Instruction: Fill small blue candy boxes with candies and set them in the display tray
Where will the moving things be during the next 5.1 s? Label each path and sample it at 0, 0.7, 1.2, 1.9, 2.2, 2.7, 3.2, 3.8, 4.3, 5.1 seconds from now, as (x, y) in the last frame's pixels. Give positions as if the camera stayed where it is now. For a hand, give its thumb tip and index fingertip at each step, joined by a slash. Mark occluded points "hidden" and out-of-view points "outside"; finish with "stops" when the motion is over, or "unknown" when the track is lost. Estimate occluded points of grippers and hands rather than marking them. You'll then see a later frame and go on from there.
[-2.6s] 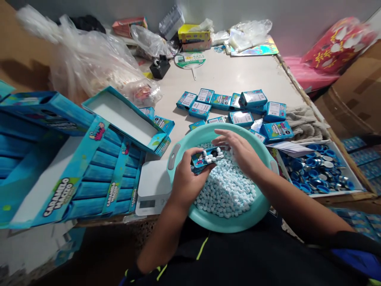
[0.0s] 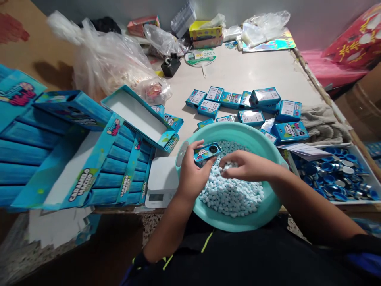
small blue candy box: (207, 153) (216, 163) (218, 163) (208, 157) (208, 157) (208, 159) (215, 162) (208, 156) (208, 161) (153, 170)
left hand: (213, 157)/(203, 142) (225, 168)/(215, 159) (225, 169)/(217, 162) (217, 161)/(206, 156) (215, 161)/(209, 153) (215, 161)/(214, 154) (222, 167)/(218, 157) (215, 160)/(209, 155) (216, 170)/(194, 157) (160, 169)/(145, 181)
right hand: (220, 174)/(224, 175) (232, 137)/(226, 140) (237, 139)/(233, 157) (228, 141)/(217, 140) (220, 148)/(216, 150) (220, 147)/(220, 154) (228, 143)/(223, 137) (231, 151)/(221, 128) (230, 136)/(223, 128) (221, 177)/(213, 162)

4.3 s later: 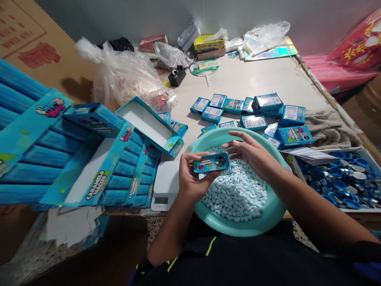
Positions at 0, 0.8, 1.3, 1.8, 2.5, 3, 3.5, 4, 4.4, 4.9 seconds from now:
small blue candy box: (211, 164) (160, 173) (162, 180) (162, 180) (162, 180) (158, 178) (177, 169) (157, 177) stops
left hand: (218, 173)/(198, 161) (166, 172)/(153, 183) (68, 237)/(30, 253) unknown
right hand: (232, 141)/(225, 133) (224, 181)/(217, 167) (229, 186)/(224, 182) (233, 185)/(232, 185) (230, 178)/(228, 178) (225, 176)/(226, 174) (226, 175)/(224, 170) (226, 179)/(226, 175) stops

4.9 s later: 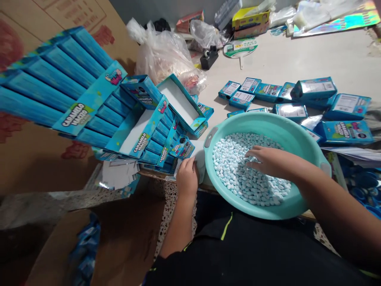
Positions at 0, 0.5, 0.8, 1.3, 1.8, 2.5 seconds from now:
small blue candy box: (182, 148) (182, 148) (182, 148) (180, 148) (131, 114) (136, 94)
left hand: (195, 163)/(197, 159) (245, 178)/(242, 175) (243, 179)/(242, 179) (192, 147)/(180, 138) (153, 119)/(133, 106) (139, 91)/(136, 88)
right hand: (247, 163)/(246, 160) (251, 171)/(248, 165) (251, 172)/(250, 168) (247, 167)/(246, 166) (246, 170)/(242, 167) (246, 169)/(241, 166)

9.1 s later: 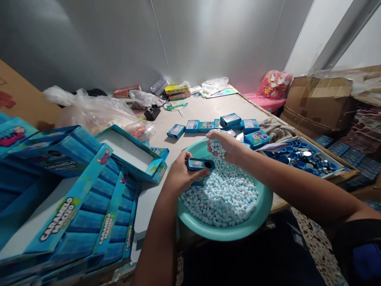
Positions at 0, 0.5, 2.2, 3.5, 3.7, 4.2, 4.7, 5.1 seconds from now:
left hand: (210, 171)/(193, 162) (213, 172)/(205, 152) (213, 169)/(205, 160) (213, 169)/(207, 158) (212, 169)/(205, 159) (210, 172)/(204, 164) stops
right hand: (206, 138)/(209, 139) (207, 135)/(212, 136) (207, 129)/(206, 141) (209, 135)/(200, 144) (212, 134)/(196, 139) (201, 145)/(193, 155) (199, 164)/(194, 152) (202, 151)/(195, 152)

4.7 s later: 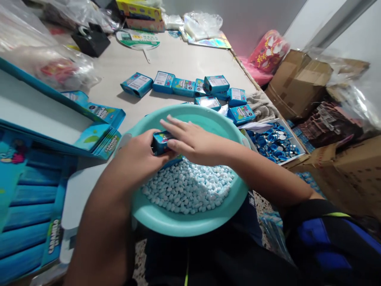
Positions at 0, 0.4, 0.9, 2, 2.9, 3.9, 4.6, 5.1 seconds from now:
small blue candy box: (164, 145) (166, 145) (168, 144) (168, 144) (159, 136) (159, 138) (76, 195) (87, 196)
left hand: (177, 150)/(166, 144) (179, 154)/(169, 142) (179, 154)/(168, 141) (177, 154)/(173, 138) (170, 147)/(160, 132) (170, 148)/(159, 133) (92, 200)/(41, 196) unknown
right hand: (163, 143)/(157, 123) (170, 123)/(159, 123) (177, 129)/(164, 127) (174, 110)/(181, 121) (168, 113)/(171, 123) (172, 124)/(172, 124) (177, 172)/(173, 157) (187, 167)/(184, 165)

